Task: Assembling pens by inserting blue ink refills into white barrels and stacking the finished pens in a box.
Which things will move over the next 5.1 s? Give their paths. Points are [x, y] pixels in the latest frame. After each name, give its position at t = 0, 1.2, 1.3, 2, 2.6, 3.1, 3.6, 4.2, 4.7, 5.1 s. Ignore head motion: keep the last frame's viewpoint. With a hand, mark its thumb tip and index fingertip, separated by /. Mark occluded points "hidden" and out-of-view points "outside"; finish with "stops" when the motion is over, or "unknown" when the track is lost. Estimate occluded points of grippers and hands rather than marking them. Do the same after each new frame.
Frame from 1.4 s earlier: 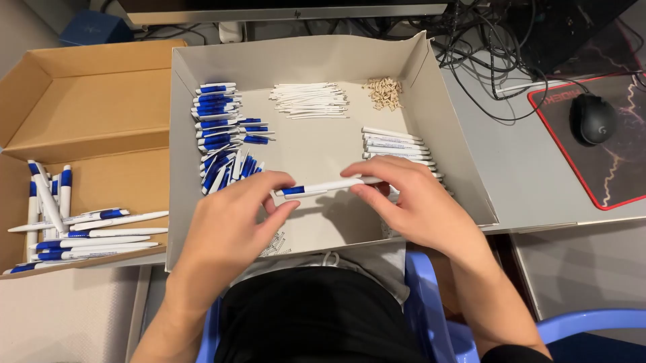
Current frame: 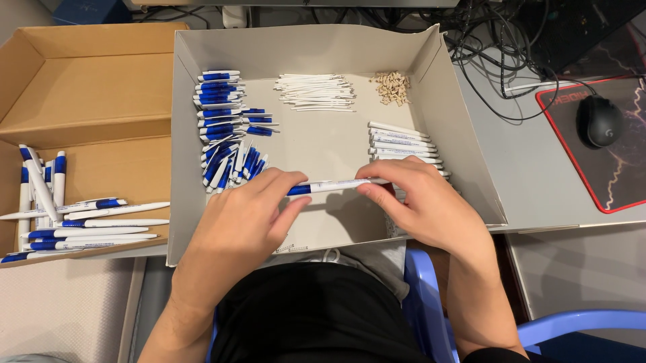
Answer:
white pen barrel: [348, 185] [348, 193] [348, 194] [347, 198] [347, 199] [345, 195] [345, 200] [343, 189] stops
blue pen cap with white clip: [298, 190] [303, 197] [304, 199] [301, 207] [305, 207] [304, 196] [302, 211] [295, 192] stops
left hand: [305, 203]/[302, 183] [303, 203]/[303, 199] [303, 205]/[300, 204] [313, 232]/[309, 206] [314, 217]/[289, 223] [308, 204]/[296, 215] [299, 204]/[282, 239] [301, 199]/[304, 186] [303, 202]/[307, 197] [302, 202]/[314, 186]
right hand: [361, 187]/[359, 188] [370, 188]/[374, 210] [370, 188]/[375, 210] [369, 188]/[375, 212] [370, 188]/[377, 211] [364, 195]/[347, 198] [365, 194]/[377, 213] [361, 194]/[362, 200] [360, 196]/[357, 196] [356, 199]/[352, 191]

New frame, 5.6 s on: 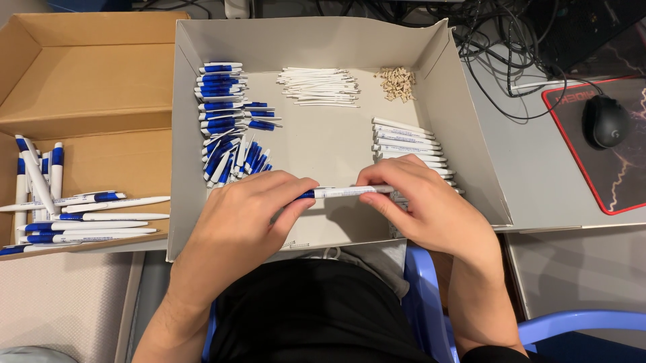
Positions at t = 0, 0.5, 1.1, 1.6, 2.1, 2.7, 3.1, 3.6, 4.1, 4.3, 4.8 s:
right hand: [364, 197]/[362, 193] [365, 195]/[363, 201] [366, 191]/[367, 208] [362, 202]/[364, 196] [362, 199]/[364, 198] [361, 199]/[365, 197] [367, 194]/[376, 214] [366, 194]/[376, 214] [363, 199]/[349, 190] [363, 200]/[358, 197] [361, 202]/[362, 196]

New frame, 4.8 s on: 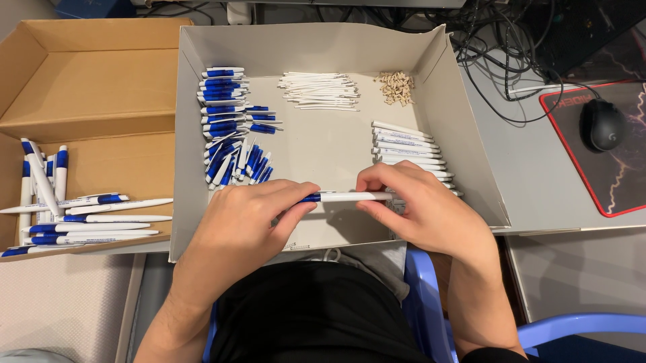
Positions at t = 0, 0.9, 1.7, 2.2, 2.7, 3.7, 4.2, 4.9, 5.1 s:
white pen barrel: [356, 197] [360, 190] [371, 187] [382, 181] [366, 192] [424, 159] [387, 180] [353, 190] [354, 189]
blue pen cap with white clip: [310, 198] [311, 195] [301, 197] [287, 200] [308, 221] [272, 211] [287, 198] [313, 197] [310, 198]
thin white ink refill: hidden hidden [333, 191] [345, 189] [328, 207] [316, 183] [319, 164] [351, 161] [350, 162]
left hand: [309, 203]/[315, 197] [308, 200]/[314, 196] [305, 205]/[304, 190] [290, 210]/[293, 196] [313, 229]/[321, 214] [276, 220]/[282, 205] [291, 210]/[290, 199] [319, 210]/[320, 189] [317, 209]/[318, 189]
right hand: [361, 204]/[362, 198] [366, 196]/[367, 188] [379, 194]/[377, 184] [391, 189]/[389, 176] [375, 196]/[374, 187] [433, 167]/[430, 156] [396, 186]/[390, 175] [364, 193]/[358, 181] [366, 193]/[361, 181]

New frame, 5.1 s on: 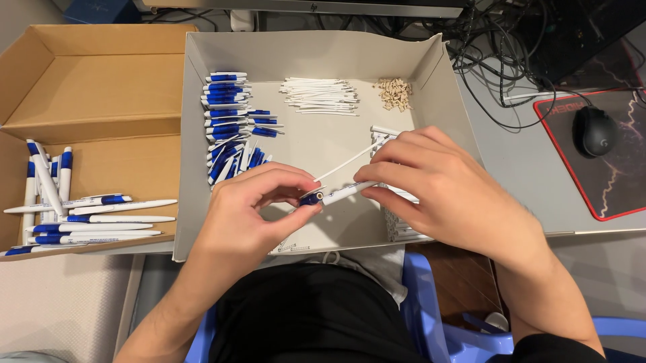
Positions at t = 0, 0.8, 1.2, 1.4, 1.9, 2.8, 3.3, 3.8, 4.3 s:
white pen barrel: [353, 190] [420, 184] [419, 182] hidden hidden hidden hidden hidden hidden
blue pen cap with white clip: [311, 198] [273, 196] [274, 201] [279, 204] [262, 197] [255, 193] [244, 183] [253, 181] [311, 187]
thin white ink refill: [349, 161] [308, 160] [312, 165] [318, 170] [321, 105] [326, 93] stops
tiny beige plastic pen insert: [319, 196] [282, 194] [285, 198] [291, 202] [272, 194] [263, 190] [248, 182] hidden hidden
left hand: [317, 208]/[318, 188] [275, 205]/[277, 191] [279, 210]/[279, 197] [283, 215]/[284, 199] [264, 207]/[265, 196] [258, 201]/[262, 187] [248, 190]/[248, 175] [256, 191]/[261, 171] [291, 197]/[321, 176]
right hand: [364, 193]/[360, 181] [428, 186]/[424, 184] [421, 181]/[414, 172] [378, 173]/[369, 142] [339, 112]/[338, 117] [270, 205]/[279, 211] [253, 234]/[264, 229] [290, 190]/[272, 190] [325, 184]/[310, 189]

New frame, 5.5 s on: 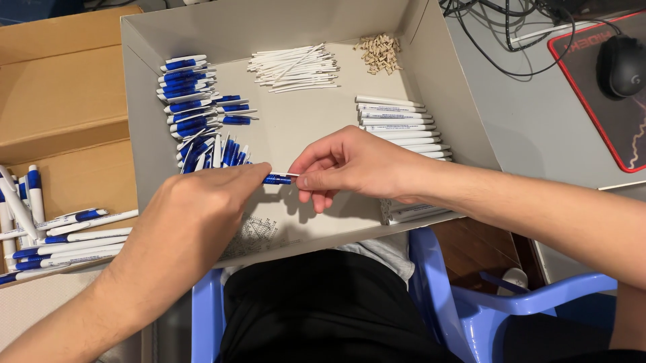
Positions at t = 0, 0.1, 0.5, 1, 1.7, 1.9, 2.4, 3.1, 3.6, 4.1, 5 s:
blue pen cap with white clip: [277, 179] [276, 180] [221, 140] [199, 132] [197, 141] stops
tiny beige plastic pen insert: [296, 180] [295, 181] [306, 158] hidden hidden hidden hidden hidden hidden hidden hidden
white pen with blue cap: [42, 226] [42, 226] [42, 226] [42, 226] [42, 226] [42, 226] [42, 226] [42, 226] [45, 224] [33, 218] [269, 177]
left hand: [217, 205]/[237, 209] [217, 206]/[246, 199] [213, 157]/[210, 137] [181, 140]/[172, 144] [172, 148]/[167, 151] [191, 141]/[184, 119] [71, 193]/[80, 174] [61, 219]/[83, 200] [61, 227]/[86, 209] [69, 216]/[73, 196] [265, 203]/[256, 199]
right hand: [299, 183]/[289, 186] [299, 185]/[289, 188] [311, 160]/[312, 164] [387, 47]/[373, 41] [409, 53]/[396, 60] [376, 51]/[393, 53] [395, 131]/[365, 118] [405, 149]/[380, 135] [402, 151]/[382, 139] [401, 151]/[382, 138] [347, 197]/[327, 166]

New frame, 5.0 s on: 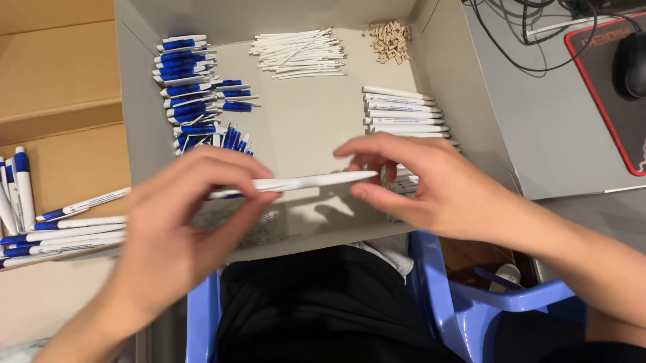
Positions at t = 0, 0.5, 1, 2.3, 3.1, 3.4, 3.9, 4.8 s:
white pen with blue cap: [293, 184] [320, 175] [314, 173] [310, 176] [313, 185] [310, 177] stops
left hand: [272, 201]/[263, 196] [277, 196]/[281, 185] [288, 192]/[282, 175] [288, 193]/[285, 167] [287, 199]/[290, 190] [286, 193]/[287, 164] [289, 197]/[288, 184] [284, 193]/[284, 179]
right hand: [357, 195]/[337, 161] [362, 172]/[352, 167] [358, 166]/[353, 161] [356, 172]/[358, 173] [363, 177]/[365, 182] [356, 176]/[360, 175] [355, 176]/[356, 172] [360, 168]/[364, 178]

